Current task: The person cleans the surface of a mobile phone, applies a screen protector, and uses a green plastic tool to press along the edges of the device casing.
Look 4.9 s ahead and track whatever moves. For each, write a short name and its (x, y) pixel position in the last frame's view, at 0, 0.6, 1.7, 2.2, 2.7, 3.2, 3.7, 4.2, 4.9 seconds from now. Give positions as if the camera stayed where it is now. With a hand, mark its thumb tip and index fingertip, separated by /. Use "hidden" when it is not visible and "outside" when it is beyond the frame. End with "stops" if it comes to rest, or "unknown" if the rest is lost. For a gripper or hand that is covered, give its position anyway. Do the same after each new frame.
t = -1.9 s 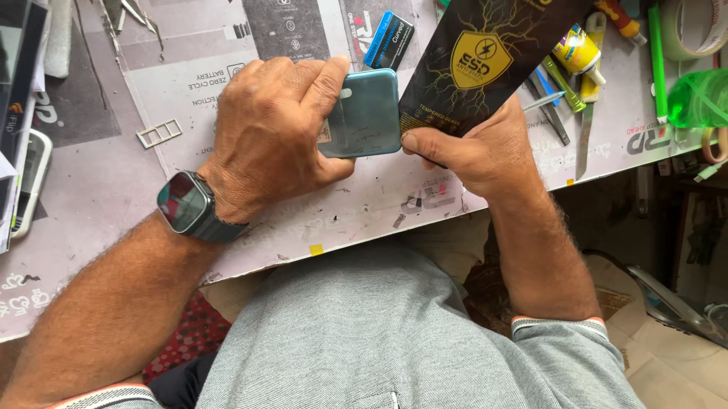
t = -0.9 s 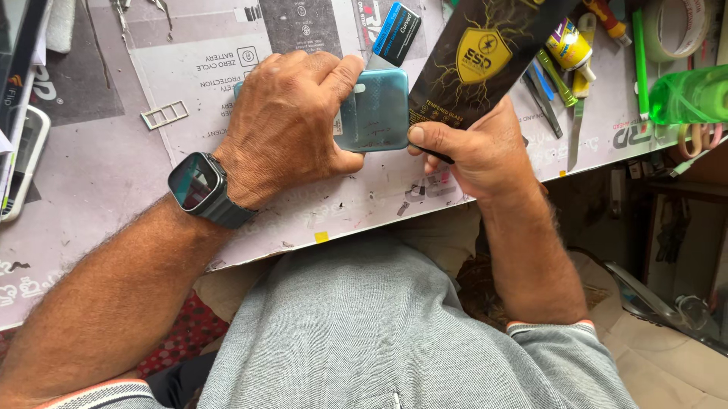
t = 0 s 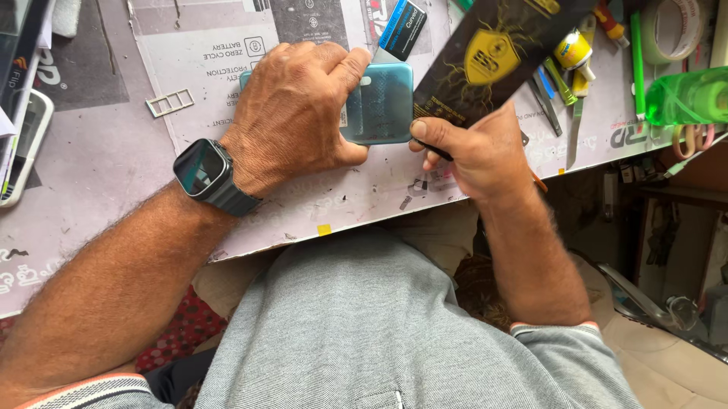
teal smartphone: (328, 106) (325, 105) (328, 106) (322, 104) (331, 92) (334, 93) (344, 93) (338, 94) (333, 93)
black and yellow tempered glass screen protector: (496, 52) (494, 60) (488, 56) (497, 76) (569, 47) (436, 12) stops
green utility knife: (638, 61) (638, 61) (638, 61) (638, 61) (638, 61) (638, 61) (638, 61) (641, 49) (483, 146)
left hand: (363, 144)/(358, 52) (357, 141)/(355, 54) (363, 145)/(359, 54) (355, 143)/(352, 54) (355, 119)/(353, 40) (352, 134)/(363, 41) (352, 135)/(368, 36) (347, 135)/(363, 38) (343, 128)/(373, 43)
right hand: (417, 123)/(423, 103) (425, 123)/(417, 127) (420, 124)/(417, 126) (415, 127)/(412, 131) (482, 114)/(479, 106) (552, 63)/(562, 56) (510, 104)/(519, 96) (627, 56)/(648, 42) (481, 162)/(476, 140)

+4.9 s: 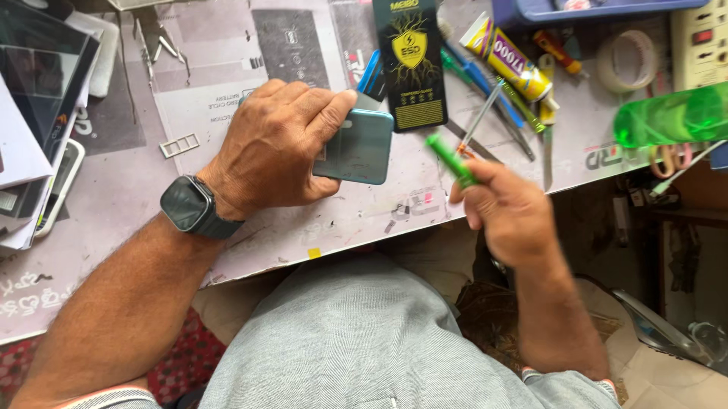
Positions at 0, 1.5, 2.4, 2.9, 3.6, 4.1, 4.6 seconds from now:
teal smartphone: (322, 141) (315, 152) (310, 157) (310, 154) (318, 153) (327, 165) (329, 192)
green utility knife: (466, 175) (454, 190) (450, 183) (451, 182) (454, 171) (473, 138) (453, 91)
left hand: (335, 169)/(352, 97) (334, 180)/(349, 106) (338, 190)/(335, 112) (344, 189)/(327, 115) (346, 186)/(326, 104) (363, 184)/(336, 88) (352, 145)/(346, 131)
right hand: (467, 190)/(461, 170) (441, 195)/(443, 189) (436, 187)/(442, 190) (433, 182)/(445, 192) (447, 179)/(425, 150) (418, 145)/(413, 124) (396, 123)/(391, 116)

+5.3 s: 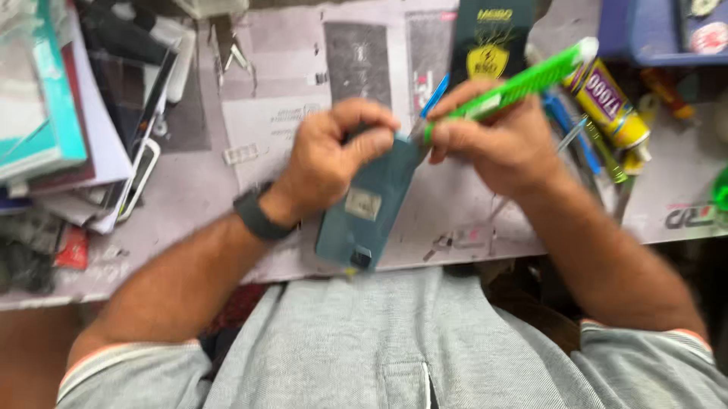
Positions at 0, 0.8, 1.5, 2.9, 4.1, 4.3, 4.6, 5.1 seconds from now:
teal smartphone: (366, 199) (357, 176) (371, 147) (364, 142) (364, 146) (353, 166) stops
green utility knife: (506, 91) (506, 78) (505, 55) (516, 86) (508, 79) (491, 85) (486, 82) (480, 77)
left hand: (385, 141)/(391, 131) (384, 112)/(389, 106) (401, 162)/(380, 48) (390, 149)/(392, 55) (405, 165)/(389, 68) (387, 105)/(376, 107) (387, 109)/(384, 112) (385, 114)/(381, 115)
right hand: (443, 134)/(441, 117) (440, 107)/(438, 102) (443, 78)/(441, 74) (438, 92)/(438, 91) (438, 93)/(436, 90) (426, 112)/(422, 109) (425, 120)/(419, 115) (422, 125)/(416, 124)

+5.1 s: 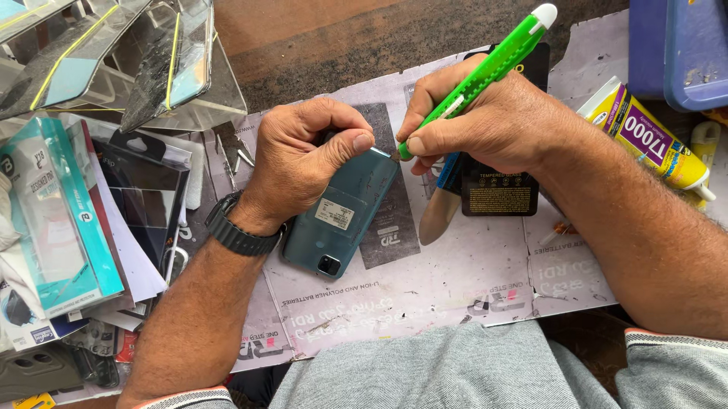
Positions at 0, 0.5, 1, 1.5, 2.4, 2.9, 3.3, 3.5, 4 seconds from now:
green utility knife: (477, 82) (485, 86) (484, 90) (483, 89) (493, 97) (496, 108) (488, 89) (490, 93) (494, 106)
left hand: (370, 139)/(366, 139) (358, 128)/(356, 123) (365, 132)/(361, 132) (369, 143)/(367, 143) (357, 132)/(355, 128) stops
right hand: (412, 148)/(407, 145) (412, 139)/(411, 129) (414, 140)/(407, 138) (415, 145)/(409, 142) (416, 145)/(410, 135) (414, 149)/(409, 140) (416, 137)/(413, 135) (414, 142)/(412, 137) (416, 149)/(409, 142)

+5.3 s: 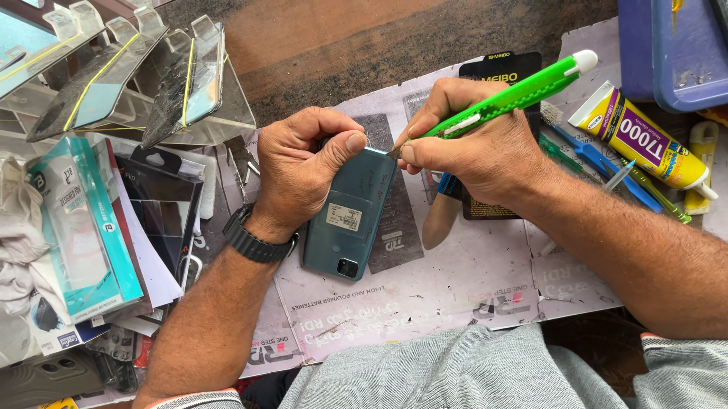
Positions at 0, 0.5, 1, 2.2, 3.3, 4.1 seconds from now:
teal smartphone: (348, 209) (346, 212) (347, 210) (357, 199) (359, 199) (366, 196)
green utility knife: (496, 106) (502, 128) (498, 113) (514, 104) (507, 82) (512, 76)
left hand: (361, 140)/(358, 133) (358, 140)/(358, 136) (364, 142)/(361, 140) (392, 202)/(364, 109) (388, 208)/(380, 115) (387, 220)/(389, 123)
right hand: (405, 157)/(416, 143) (406, 160)/(422, 146) (409, 151)/(420, 141) (422, 140)/(433, 130) (418, 154)/(424, 132) (418, 133)/(429, 132)

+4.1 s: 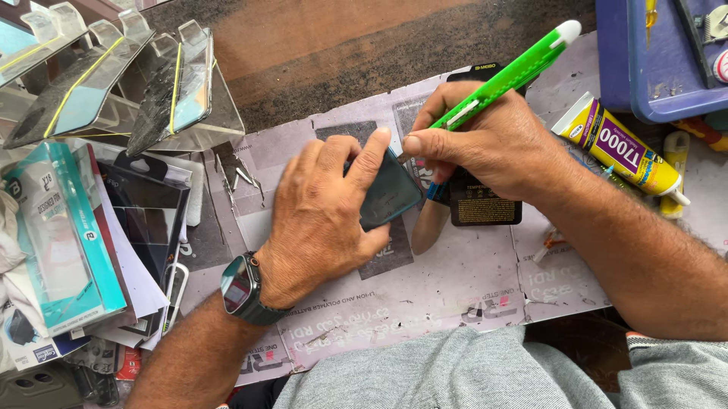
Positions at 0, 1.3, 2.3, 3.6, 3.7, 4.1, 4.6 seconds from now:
teal smartphone: (358, 202) (330, 174) (343, 182) (349, 201) (347, 200) (339, 203) (334, 202)
green utility knife: (498, 87) (589, 87) (544, 129) (548, 83) (548, 83) (550, 75) (543, 69)
left hand: (379, 227)/(382, 131) (359, 205)/(379, 109) (384, 205)/(364, 125) (386, 221)/(374, 144) (382, 221)/(376, 146) (375, 202)/(383, 151) (376, 200)/(383, 156)
right hand: (410, 140)/(420, 140) (468, 132)/(464, 116) (438, 139)/(456, 123) (431, 139)/(453, 119) (431, 138)/(454, 117) (432, 144)/(448, 121) (430, 149)/(443, 129)

